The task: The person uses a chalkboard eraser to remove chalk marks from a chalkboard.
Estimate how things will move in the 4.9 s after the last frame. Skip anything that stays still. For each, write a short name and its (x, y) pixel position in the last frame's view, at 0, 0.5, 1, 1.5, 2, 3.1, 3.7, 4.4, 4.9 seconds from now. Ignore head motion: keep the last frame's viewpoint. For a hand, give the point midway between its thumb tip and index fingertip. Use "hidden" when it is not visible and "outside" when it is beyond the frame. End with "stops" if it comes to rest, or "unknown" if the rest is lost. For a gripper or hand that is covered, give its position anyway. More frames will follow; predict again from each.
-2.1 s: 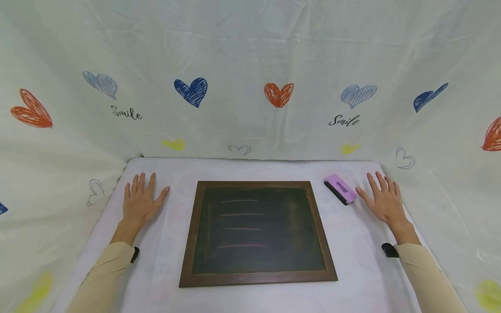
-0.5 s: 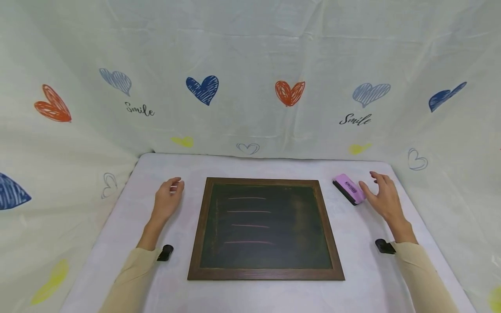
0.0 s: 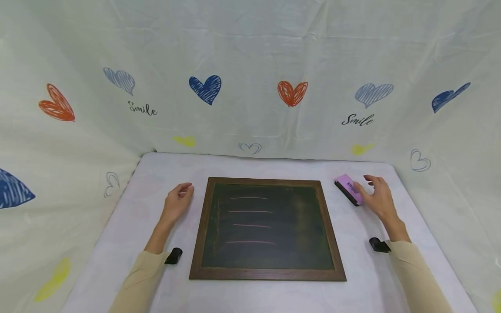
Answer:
purple chalkboard eraser: (350, 190) (350, 190) (350, 189) (348, 188) (343, 184) (323, 185) (310, 188) (296, 191) (289, 195)
left hand: (187, 187) (195, 194) (201, 197) stops
right hand: (361, 182) (355, 185) (351, 187) (349, 189) (344, 186) (322, 188) (307, 191) (292, 194) (284, 198)

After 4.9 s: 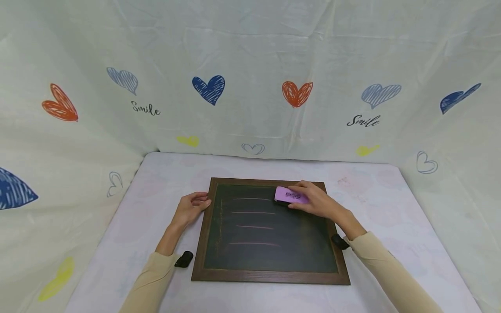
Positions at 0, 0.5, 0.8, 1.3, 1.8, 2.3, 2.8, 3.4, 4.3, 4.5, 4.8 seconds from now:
purple chalkboard eraser: (292, 197) (287, 198) (286, 198) (282, 196) (278, 195) (274, 195) (266, 194) (258, 194) (245, 196) stops
right hand: (288, 199) (283, 200) (281, 200) (276, 199) (273, 198) (268, 198) (261, 197) (252, 197) (239, 199) stops

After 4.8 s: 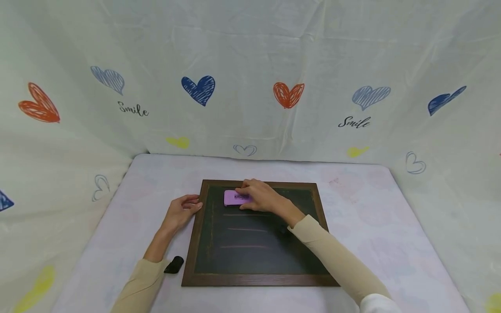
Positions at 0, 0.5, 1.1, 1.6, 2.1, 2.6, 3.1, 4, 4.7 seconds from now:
purple chalkboard eraser: (240, 198) (248, 198) (258, 199) (268, 200) (273, 200) (275, 201) (282, 203) (289, 215) (287, 218)
right hand: (234, 201) (241, 202) (253, 202) (262, 203) (268, 204) (270, 204) (277, 205) (285, 219) (283, 222)

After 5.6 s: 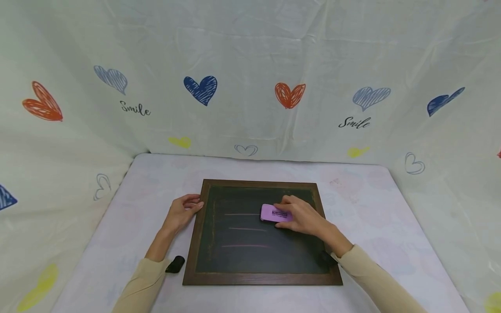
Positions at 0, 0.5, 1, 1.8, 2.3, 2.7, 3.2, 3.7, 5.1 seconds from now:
purple chalkboard eraser: (278, 215) (271, 212) (263, 211) (248, 212) (238, 213) (235, 214) (243, 213) (254, 212) (280, 213)
right hand: (273, 218) (265, 217) (257, 215) (241, 216) (231, 218) (229, 218) (237, 217) (249, 217) (276, 216)

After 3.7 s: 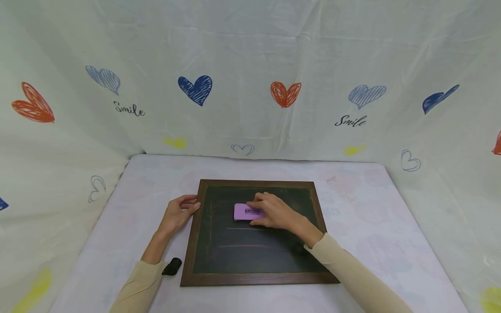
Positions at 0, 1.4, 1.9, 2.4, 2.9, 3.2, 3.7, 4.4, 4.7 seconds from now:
purple chalkboard eraser: (251, 212) (277, 213) (279, 212) (285, 215) (288, 224) (286, 230) (285, 232) (278, 230) (275, 229)
right hand: (246, 216) (273, 216) (275, 215) (281, 219) (284, 229) (283, 234) (281, 237) (274, 235) (270, 234)

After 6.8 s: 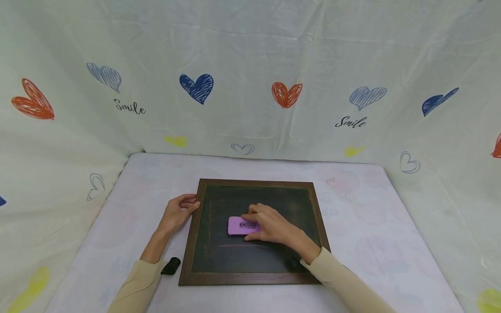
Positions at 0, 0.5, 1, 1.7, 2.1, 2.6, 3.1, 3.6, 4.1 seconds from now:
purple chalkboard eraser: (246, 226) (237, 227) (236, 228) (249, 228) (257, 228) (267, 227) (276, 228) (285, 230) (294, 241)
right hand: (240, 232) (231, 233) (230, 233) (243, 233) (252, 233) (262, 232) (271, 232) (281, 235) (289, 246)

